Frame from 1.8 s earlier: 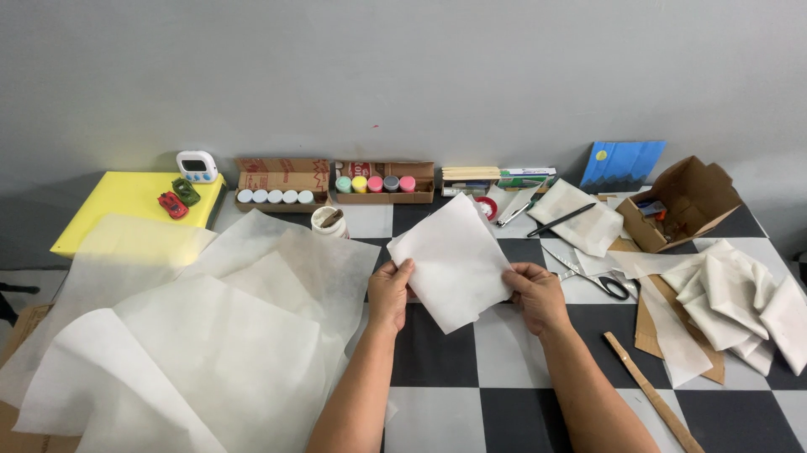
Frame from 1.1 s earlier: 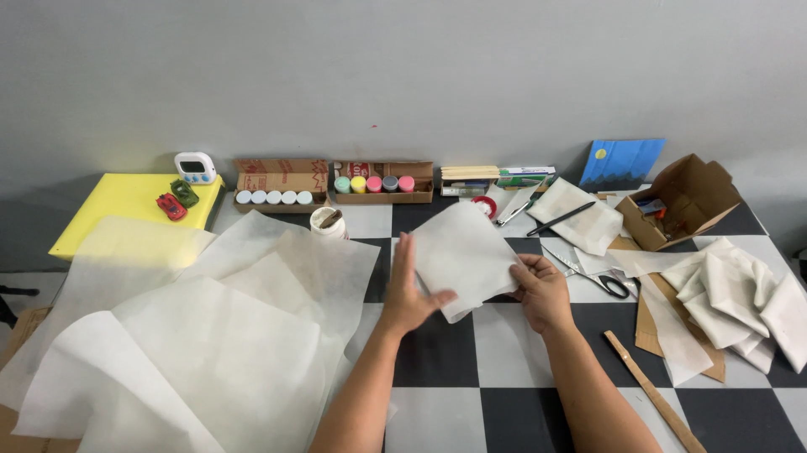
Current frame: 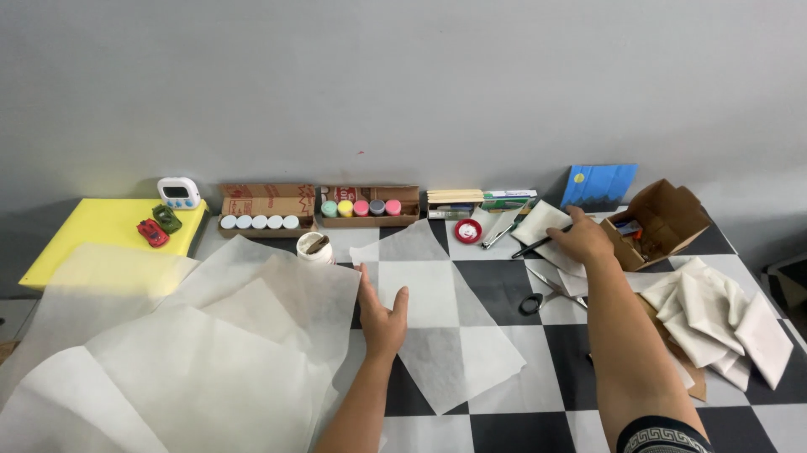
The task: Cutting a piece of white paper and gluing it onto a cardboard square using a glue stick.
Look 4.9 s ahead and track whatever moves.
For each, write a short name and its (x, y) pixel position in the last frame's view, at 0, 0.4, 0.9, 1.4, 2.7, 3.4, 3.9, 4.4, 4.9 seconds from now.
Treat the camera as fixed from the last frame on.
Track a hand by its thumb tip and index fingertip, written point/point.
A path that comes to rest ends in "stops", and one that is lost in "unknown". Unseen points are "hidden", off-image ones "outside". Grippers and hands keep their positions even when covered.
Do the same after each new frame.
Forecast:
translucent white paper sheet: (438, 315) (447, 333) stops
paper-wrapped cardboard square: (550, 234) (554, 245) (537, 246) (432, 300) (445, 302) stops
clear plastic ruler: hidden hidden hidden (551, 240) (551, 240) (551, 240) (567, 239) (579, 237) (494, 283)
black pen: (538, 243) (543, 262) (550, 269) stops
left hand: (404, 290)/(362, 268) (407, 292)/(379, 268) (416, 288)/(420, 283) (401, 296)/(392, 282) (442, 324)/(426, 283) (442, 317)/(431, 282) (485, 314)/(461, 283) (475, 305)/(460, 285) (474, 300)/(456, 276)
right hand: (550, 234)/(570, 211) (555, 253)/(575, 219) (567, 258)/(557, 256) (449, 333)/(444, 335) (573, 283)/(586, 266) (571, 255)/(570, 251) (579, 253)/(580, 248) (587, 239)/(595, 239) (504, 284)/(495, 270)

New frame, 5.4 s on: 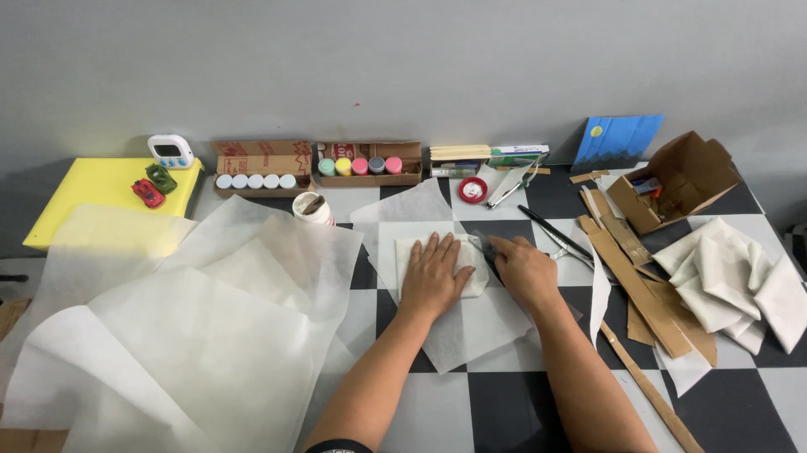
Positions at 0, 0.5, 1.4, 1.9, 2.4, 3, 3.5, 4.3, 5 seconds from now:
clear plastic ruler: (494, 255) (501, 264) (524, 261) (519, 270) (493, 263) (483, 263) (464, 255) (465, 262) (494, 266)
left hand: (472, 265)/(457, 243) (475, 268)/(462, 243) (469, 268)/(462, 245) (451, 248)/(443, 231) (452, 248)/(442, 230) (451, 248)/(443, 228) (448, 253)/(447, 226) (442, 256)/(442, 229) (441, 255)/(443, 231)
right hand: (502, 255)/(493, 242) (494, 264)/(484, 249) (504, 253)/(492, 240) (525, 278)/(509, 258) (486, 262)/(474, 242) (482, 270)/(469, 249) (474, 276)/(458, 262) (484, 284)/(464, 282) (503, 255)/(490, 246)

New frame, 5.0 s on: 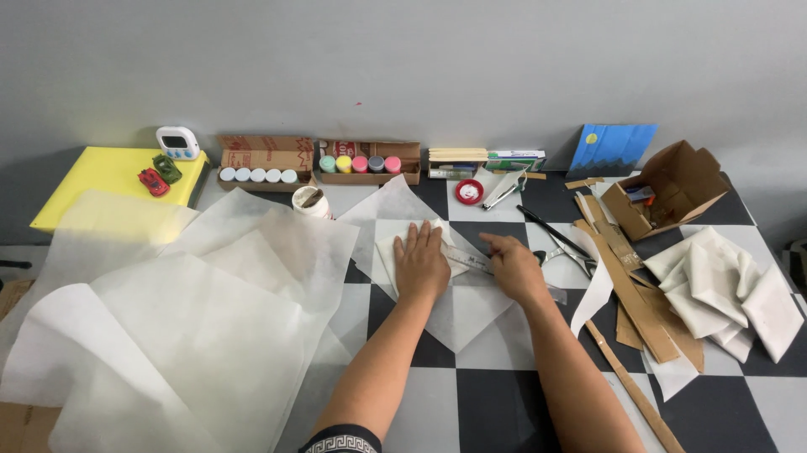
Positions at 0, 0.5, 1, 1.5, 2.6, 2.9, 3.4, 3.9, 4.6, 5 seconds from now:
clear plastic ruler: (485, 264) (460, 251) (426, 242) (412, 268) (441, 278) (436, 282) (434, 281) (414, 292) (384, 304) (364, 327)
left hand: (434, 253)/(438, 230) (432, 253)/(435, 231) (430, 250)/(435, 225) (435, 257)/(435, 229) (432, 253)/(440, 233) (433, 253)/(441, 234) (439, 247)/(441, 231) (370, 248)/(371, 230) (449, 278)/(429, 243) (448, 280)/(445, 254)
right hand: (496, 255)/(483, 247) (485, 254)/(474, 233) (459, 256)/(449, 239) (459, 248)/(446, 237) (498, 267)/(489, 255) (492, 278)/(482, 269) (482, 284)/(472, 282) (479, 284)/(473, 284) (476, 280)/(474, 286) (478, 284)/(464, 281)

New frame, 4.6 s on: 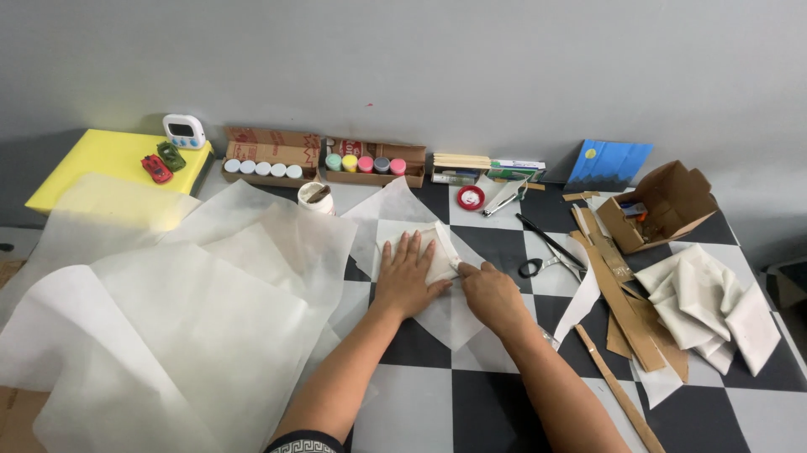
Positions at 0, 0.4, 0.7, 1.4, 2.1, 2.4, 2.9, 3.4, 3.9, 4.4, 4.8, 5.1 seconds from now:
clear plastic ruler: (464, 269) (451, 281) (485, 265) (478, 257) stops
green and silver stapler: (504, 200) (504, 200) (504, 200) (504, 200) (504, 200) (504, 200) (504, 200) (507, 195) (512, 228) (490, 251) (469, 252) (471, 237)
left hand: (452, 279)/(433, 244) (451, 281)/(447, 255) (448, 277)/(445, 253) (440, 257)/(435, 232) (437, 247)/(436, 234) (454, 273)/(435, 237) (446, 266)/(449, 226) (456, 265)/(445, 241) (449, 271)/(444, 246) stops
right hand: (478, 282)/(475, 288) (479, 287)/(465, 283) (499, 270)/(496, 247) (455, 268)/(452, 256) (456, 276)/(456, 249) (452, 274)/(459, 249) (459, 267)/(445, 260) (489, 207)/(503, 198) (533, 246)/(524, 226) (499, 267)/(492, 254) (477, 264)/(473, 250) (458, 254)/(473, 253)

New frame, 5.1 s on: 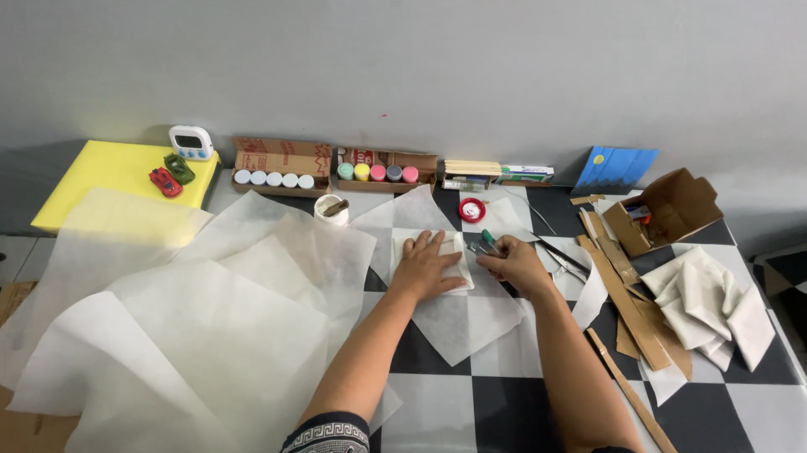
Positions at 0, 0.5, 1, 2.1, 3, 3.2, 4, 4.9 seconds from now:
paper-wrapped cardboard square: (431, 260) (431, 260) (432, 260) (440, 259) (434, 259) (435, 259) (436, 257) (446, 217)
green and silver stapler: (488, 245) (471, 256) (470, 258) (471, 263) (467, 256) (467, 256) (487, 242) (520, 217)
left hand: (465, 280)/(461, 257) (450, 266)/(454, 260) (460, 233)/(446, 227) (473, 246)/(454, 230) (469, 244)/(453, 227) (468, 244)/(452, 228) (459, 231)/(453, 221) (427, 236)/(421, 227)
right hand: (476, 262)/(490, 260) (461, 279)/(478, 270) (457, 280)/(477, 266) (456, 284)/(475, 274) (465, 254)/(477, 271) (464, 255)/(476, 271) (460, 260)/(476, 258) (489, 221)/(500, 223)

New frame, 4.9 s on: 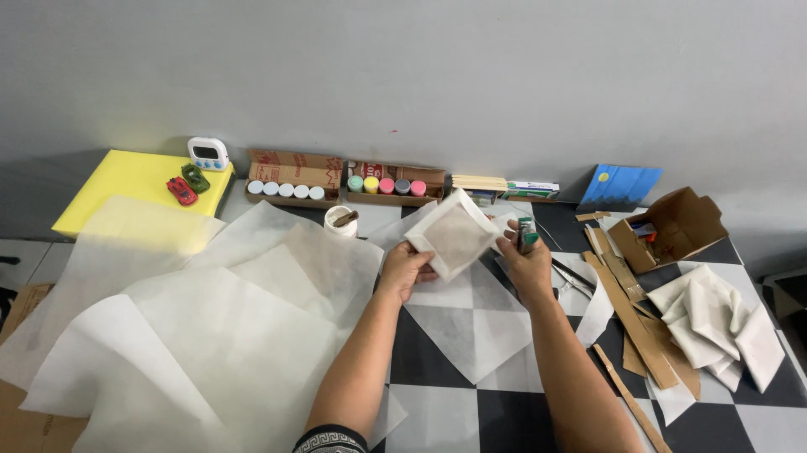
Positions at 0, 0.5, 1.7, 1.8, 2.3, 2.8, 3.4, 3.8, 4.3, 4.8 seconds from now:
paper-wrapped cardboard square: (453, 234) (456, 225) (459, 219) (459, 219) (462, 219) (449, 216) (483, 255) (495, 273) (726, 309) (729, 318)
green and silver stapler: (526, 235) (502, 247) (474, 259) (474, 257) (474, 254) (499, 250) (539, 261) (552, 276) (721, 364) (546, 284)
left hand: (434, 252)/(428, 244) (447, 253)/(439, 249) (464, 252)/(456, 256) (466, 253)/(459, 255) (466, 251)/(461, 251) (444, 238)/(449, 237) (447, 279)/(442, 228) (456, 268)/(455, 252) (459, 265)/(455, 255) (473, 274)/(473, 270)
right hand: (495, 238)/(506, 241) (464, 256)/(483, 258) (479, 251)/(468, 265) (479, 251)/(470, 264) (478, 252)/(472, 263) (490, 250)/(485, 260) (505, 262)/(520, 258) (513, 280)/(533, 276) (701, 329)/(712, 346) (530, 280)/(530, 281)

